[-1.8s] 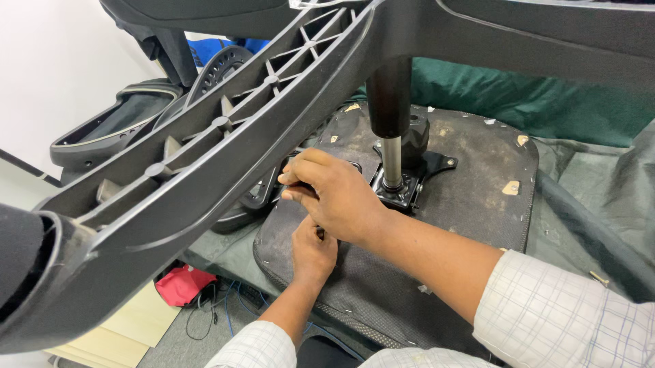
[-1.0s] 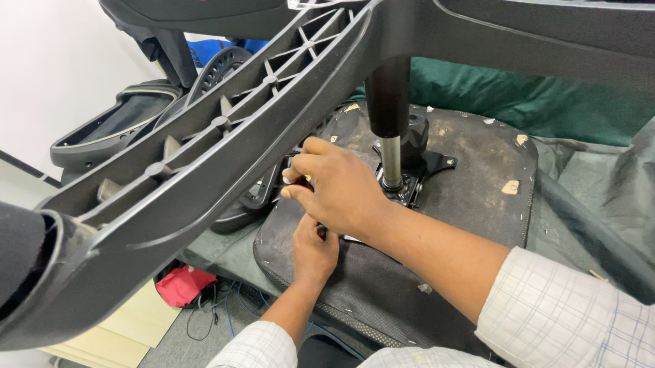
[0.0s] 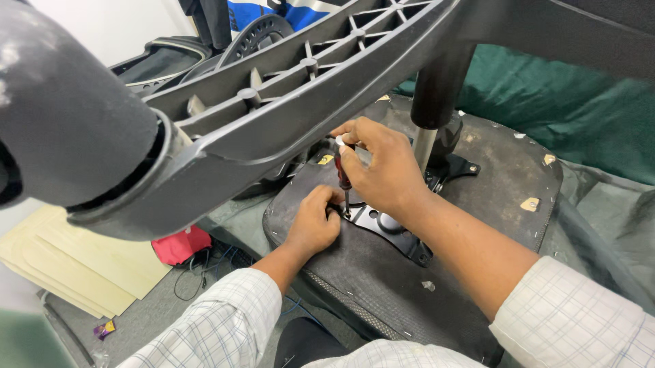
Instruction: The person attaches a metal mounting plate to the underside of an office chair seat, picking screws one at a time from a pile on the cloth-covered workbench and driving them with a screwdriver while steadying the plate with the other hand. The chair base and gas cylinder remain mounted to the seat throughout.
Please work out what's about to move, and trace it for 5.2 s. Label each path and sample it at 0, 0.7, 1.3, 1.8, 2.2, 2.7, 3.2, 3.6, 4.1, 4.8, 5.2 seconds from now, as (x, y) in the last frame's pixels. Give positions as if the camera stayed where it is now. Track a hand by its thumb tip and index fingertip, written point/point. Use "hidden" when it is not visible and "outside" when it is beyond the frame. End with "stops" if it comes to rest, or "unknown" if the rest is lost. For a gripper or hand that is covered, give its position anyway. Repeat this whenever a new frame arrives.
black five-legged chair base: (466, 14) (466, 14) (458, 24) (454, 15) (448, 11) (443, 18) (446, 11) stops
left hand: (333, 209)/(341, 197) (352, 213)/(347, 208) (351, 213)/(346, 209) (350, 214)/(347, 211) (350, 214)/(346, 212) (352, 215)/(347, 213) (351, 213)/(345, 213) (351, 212)/(344, 213) (354, 214)/(342, 209) (354, 218)/(341, 209) (353, 220)/(342, 215)
right hand: (343, 149)/(340, 134) (351, 147)/(363, 137) (420, 124)/(443, 91) (407, 118)/(425, 90) (403, 119)/(430, 86) (404, 116)/(431, 91) (381, 187)/(430, 149) (350, 176)/(343, 138) (336, 165)/(343, 149) stops

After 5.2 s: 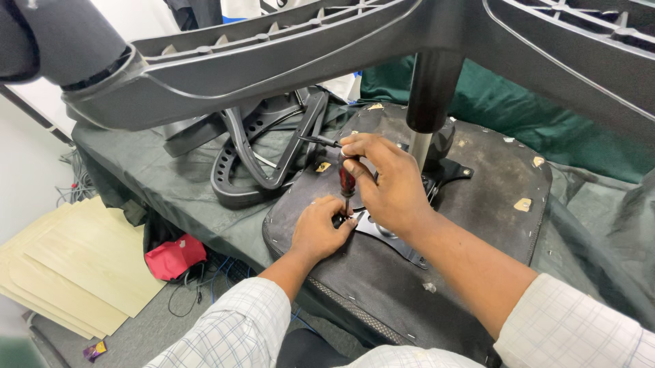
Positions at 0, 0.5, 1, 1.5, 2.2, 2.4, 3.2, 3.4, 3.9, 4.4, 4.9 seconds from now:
red and black screwdriver: (347, 181) (347, 185) (344, 183) (342, 177) (362, 190) (355, 193) (344, 184) (340, 190) stops
left hand: (356, 222)/(346, 217) (354, 221)/(347, 215) (353, 221)/(345, 216) (355, 219)/(346, 216) (354, 218)/(349, 213) (354, 219)/(350, 214) (349, 227)/(343, 224) (353, 233)/(352, 224) (357, 225)/(353, 200) (354, 224)/(352, 203) (343, 230)/(347, 208)
right hand: (347, 163)/(347, 150) (341, 173)/(348, 158) (342, 174)/(344, 157) (337, 176)/(344, 157) (347, 169)/(356, 160) (342, 161)/(351, 148) (352, 173)/(354, 158) (345, 170)/(345, 163) (355, 172)/(356, 176) (357, 179)/(361, 180) (358, 161)/(354, 156)

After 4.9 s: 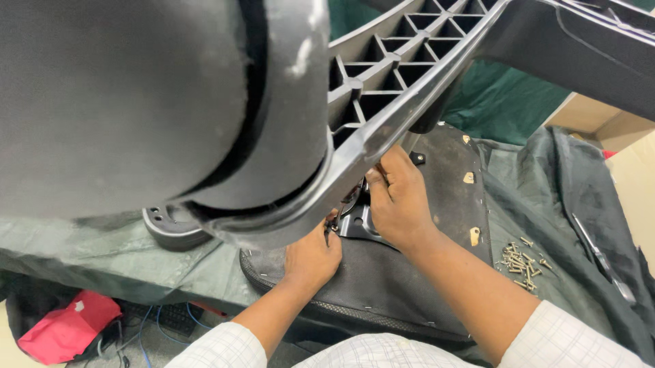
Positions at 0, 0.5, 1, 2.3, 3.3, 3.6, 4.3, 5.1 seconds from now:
left hand: (334, 232)/(330, 209) (346, 221)/(340, 217) (344, 220)/(340, 219) (341, 222)/(338, 221) (339, 232)/(335, 221) stops
right hand: (369, 165)/(364, 160) (353, 179)/(365, 175) (417, 90)/(441, 60) (350, 188)/(342, 170) (342, 197)/(353, 178) (359, 189)/(357, 174) (342, 187)/(359, 176) (353, 181)/(365, 168)

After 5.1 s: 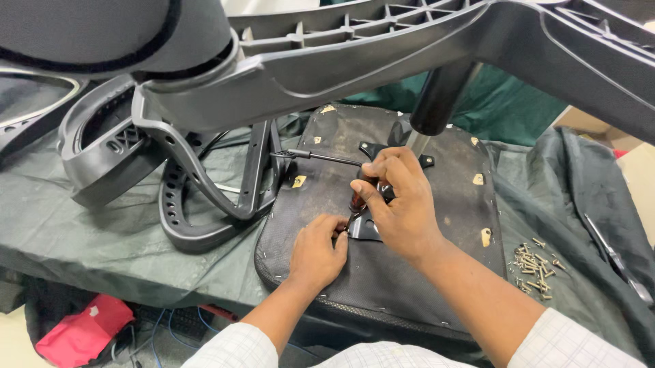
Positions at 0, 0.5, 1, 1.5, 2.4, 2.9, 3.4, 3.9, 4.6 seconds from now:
red and black screwdriver: (359, 196) (364, 201) (365, 199) (356, 200) (365, 186) (361, 188) (369, 184) (373, 186) (367, 197)
left hand: (344, 235)/(346, 226) (343, 236)/(344, 227) (346, 238)/(346, 228) (346, 238)/(344, 226) (345, 231)/(342, 222) (352, 247)/(346, 226) (353, 246)/(344, 227) (352, 246)/(346, 221) (361, 219)/(354, 199)
right hand: (358, 183)/(368, 171) (367, 187)/(381, 176) (366, 185)/(381, 176) (352, 182)/(366, 173) (368, 171)/(369, 156) (359, 167)/(378, 166) (384, 175)/(384, 156) (389, 167)/(389, 162) (370, 185)/(381, 178)

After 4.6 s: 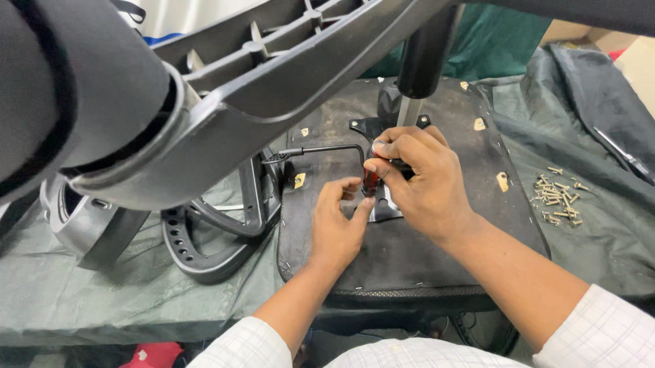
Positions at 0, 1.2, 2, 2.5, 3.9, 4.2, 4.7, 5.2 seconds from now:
red and black screwdriver: (372, 178) (373, 172) (372, 168) (370, 176) (356, 179) (356, 179) (365, 189) (369, 170)
left hand: (371, 200)/(357, 180) (386, 188)/(368, 171) (371, 180)/(371, 164) (371, 216)/(359, 209) (371, 216)/(362, 215) stops
right hand: (372, 164)/(381, 153) (379, 156)/(375, 142) (382, 154)/(383, 143) (366, 153)/(374, 140) (343, 129)/(343, 157) (329, 148)/(349, 167) (370, 113)/(366, 145) (369, 143)/(358, 158)

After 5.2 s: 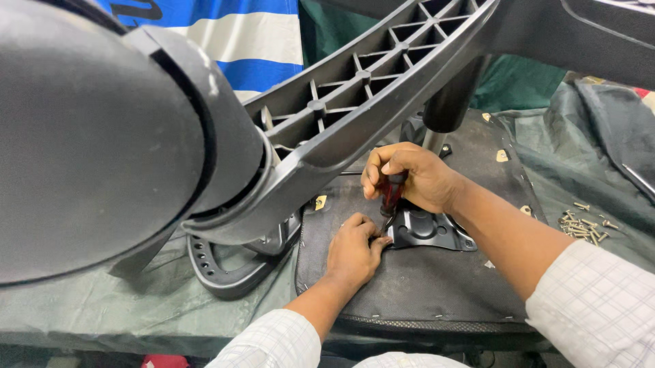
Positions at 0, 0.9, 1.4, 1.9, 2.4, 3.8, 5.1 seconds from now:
red and black screwdriver: (391, 194) (389, 198) (387, 199) (379, 200) (376, 208) (387, 201) hidden
right hand: (392, 168)/(381, 182) (382, 166)/(379, 182) (383, 172)/(384, 201) (358, 171)/(365, 190) (374, 157)/(376, 185) (388, 161)/(382, 191) (389, 159)/(380, 197)

